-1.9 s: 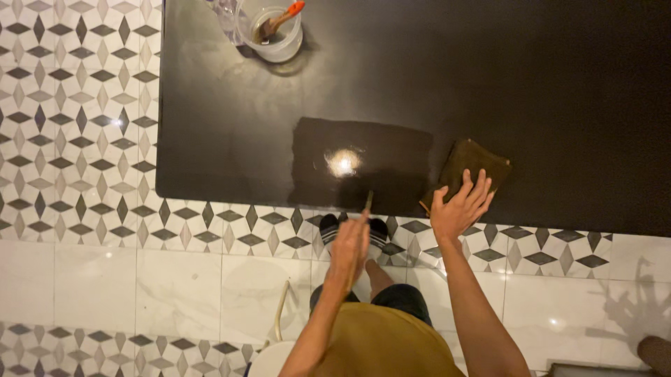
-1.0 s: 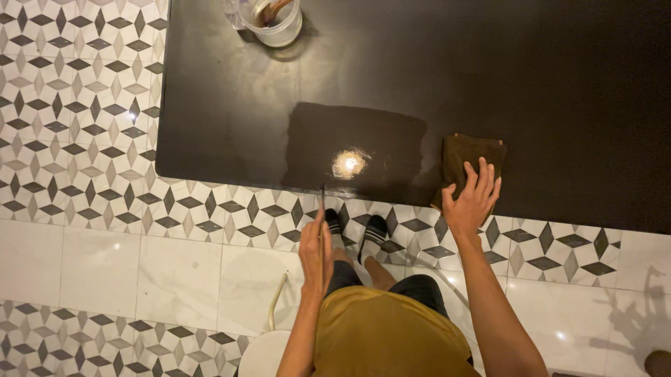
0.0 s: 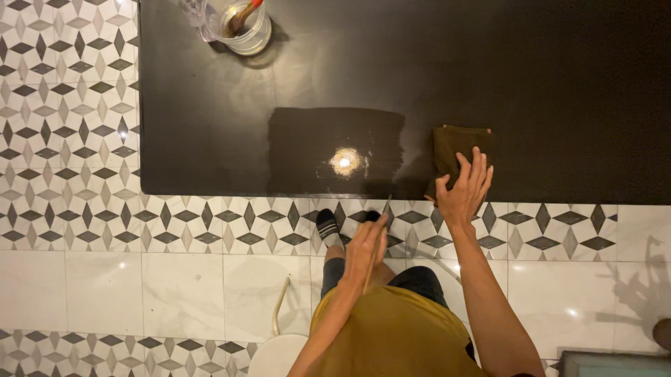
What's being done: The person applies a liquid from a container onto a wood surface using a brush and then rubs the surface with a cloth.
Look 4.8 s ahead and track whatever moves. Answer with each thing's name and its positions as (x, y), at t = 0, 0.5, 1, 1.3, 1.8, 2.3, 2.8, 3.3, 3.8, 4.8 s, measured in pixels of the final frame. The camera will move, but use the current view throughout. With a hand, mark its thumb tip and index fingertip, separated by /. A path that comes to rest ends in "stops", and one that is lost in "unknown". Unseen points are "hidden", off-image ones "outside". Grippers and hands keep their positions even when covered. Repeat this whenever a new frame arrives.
thin wooden paintbrush: (377, 241) (389, 247) (391, 240) (373, 213) (376, 206) (382, 194) (383, 184) (388, 178) (388, 168) (360, 160)
folded brown cloth: (461, 165) (467, 167) (469, 168) (470, 169) (471, 168) (469, 168) (469, 169) (469, 169) stops
left hand: (382, 232)/(384, 215) (394, 240)/(397, 221) (397, 232)/(401, 215) (376, 213)/(376, 197) (379, 208)/(380, 190) (387, 194)/(389, 174) (389, 186)/(390, 169) (393, 179)/(395, 162) (393, 167)/(394, 148) (362, 157)/(359, 141)

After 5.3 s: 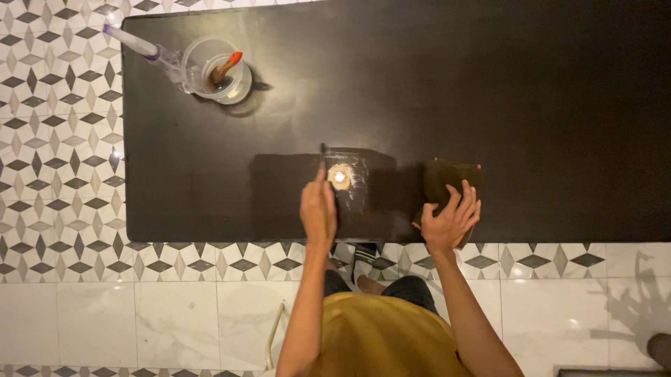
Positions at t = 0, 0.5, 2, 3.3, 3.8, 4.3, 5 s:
thin wooden paintbrush: (325, 191) (302, 193) (190, 215) stops
folded brown cloth: (452, 199) (445, 203) (280, 118) (250, 195) (285, 98) (282, 204) (257, 197)
left hand: (326, 185)/(322, 170) (304, 187)/(302, 169) (194, 207)/(189, 192) (188, 204)/(183, 189) stops
right hand: (435, 205)/(450, 187) (422, 204)/(451, 178) (255, 112)/(260, 85) (228, 199)/(232, 172) (265, 93)/(269, 66) (263, 210)/(266, 183) (233, 206)/(232, 178)

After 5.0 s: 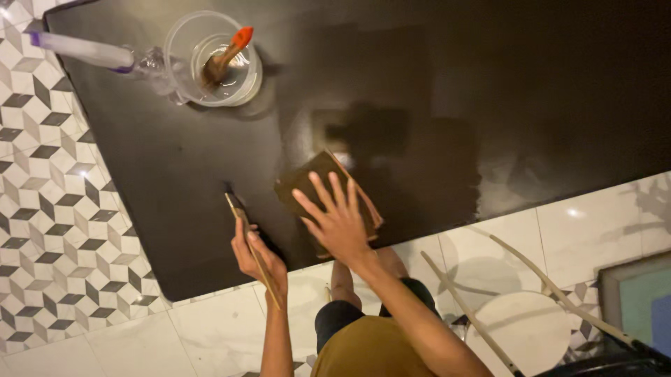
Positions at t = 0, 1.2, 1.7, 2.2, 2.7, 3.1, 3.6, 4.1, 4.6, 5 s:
thin wooden paintbrush: (253, 247) (265, 240) (272, 239) (278, 238) (277, 236) (268, 235) (257, 238) stops
folded brown cloth: (329, 203) (531, 120) (368, 139) (439, 180) (426, 35) (412, 177) (348, 74) (331, 179) (315, 150) (325, 144)
left hand: (250, 233)/(239, 219) (261, 228)/(246, 216) (266, 226)/(250, 215) (270, 224)/(255, 212) (273, 224)/(256, 212) (266, 222)/(251, 208) (253, 224)/(241, 208) stops
right hand: (303, 221)/(294, 190) (499, 112)/(522, 87) (339, 157)/(334, 124) (404, 185)/(413, 155) (395, 37)/outside (379, 179)/(391, 148) (314, 85)/(312, 46) (300, 187)/(296, 154) (286, 162)/(281, 128) (293, 152)/(290, 116)

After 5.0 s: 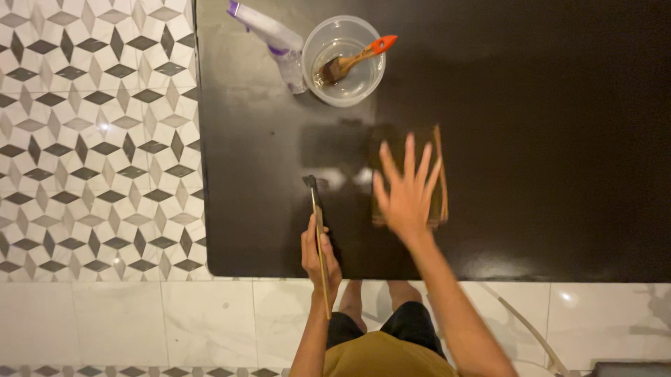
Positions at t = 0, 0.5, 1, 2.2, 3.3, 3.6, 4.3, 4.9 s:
thin wooden paintbrush: (320, 247) (321, 246) (323, 252) (340, 256) (346, 250) stops
folded brown cloth: (409, 178) (413, 241) (430, 202) (572, 231) (517, 161) (500, 238) (480, 229) (468, 127)
left hand: (321, 235)/(312, 215) (322, 234)/(313, 214) (325, 239)/(315, 220) (340, 241)/(329, 223) (345, 236)/(327, 225) stops
right hand: (376, 177)/(384, 144) (386, 247)/(394, 220) (398, 198)/(410, 172) (547, 221)/(571, 197) (478, 161)/(494, 130) (481, 252)/(481, 223) (454, 248)/(449, 217) (433, 149)/(437, 115)

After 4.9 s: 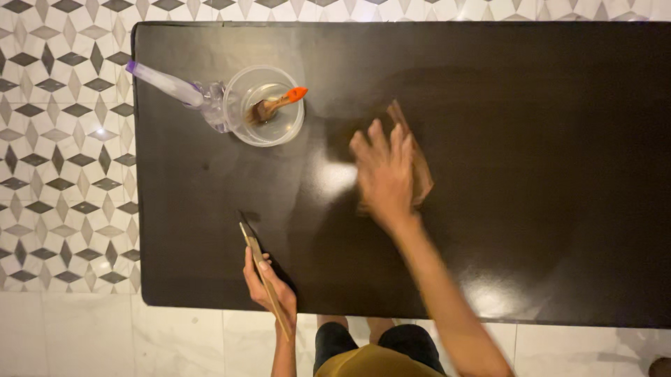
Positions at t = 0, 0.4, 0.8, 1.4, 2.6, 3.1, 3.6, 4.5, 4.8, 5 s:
thin wooden paintbrush: (264, 278) (262, 277) (266, 281) (259, 271) (255, 270) (253, 269) (256, 267) (253, 266) stops
folded brown cloth: (390, 159) (456, 156) (372, 142) (363, 119) (325, 147) (325, 85) (328, 161) (372, 204) (332, 91) (374, 91)
left hand: (260, 263)/(247, 249) (259, 263)/(248, 249) (261, 266)/(248, 251) (258, 257)/(246, 242) (252, 257)/(244, 241) (252, 257)/(242, 241) (255, 255)/(246, 240) (252, 252)/(243, 237) (251, 250)/(242, 234) (247, 249)/(239, 233)
right hand: (359, 179)/(358, 147) (431, 154)/(438, 125) (343, 155)/(341, 123) (332, 122)/(333, 88) (299, 148)/(303, 114) (302, 92)/(306, 53) (302, 166)/(303, 132) (343, 201)/(362, 171) (306, 95)/(308, 59) (352, 87)/(363, 51)

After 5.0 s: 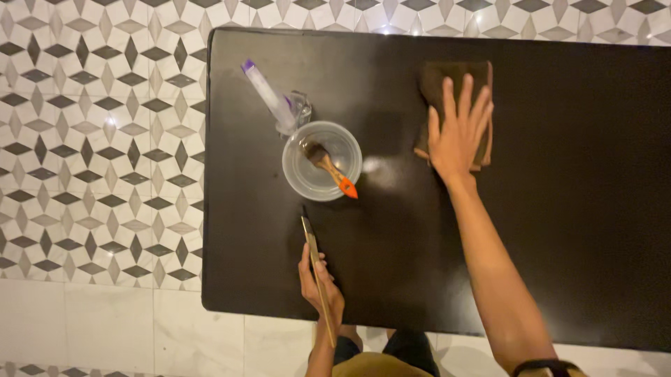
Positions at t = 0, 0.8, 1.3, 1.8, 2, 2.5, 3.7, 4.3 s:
thin wooden paintbrush: (319, 278) (318, 278) (310, 293) (310, 286) (309, 289) (311, 287) (307, 281) (306, 288)
folded brown cloth: (456, 115) (427, 172) (393, 270) (398, 182) (389, 248) (404, 115) (461, 83) (399, 284)
left hand: (317, 262)/(307, 245) (317, 263)/(307, 244) (313, 281)/(304, 260) (310, 275)/(301, 255) (308, 274)/(300, 254) (311, 278)/(303, 258) (308, 268)/(298, 251) (306, 273)/(297, 253)
right hand: (432, 110)/(449, 77) (392, 168)/(406, 136) (364, 268)/(365, 239) (367, 183)/(371, 151) (361, 248)/(361, 217) (374, 116)/(373, 81) (427, 76)/(440, 42) (369, 284)/(369, 254)

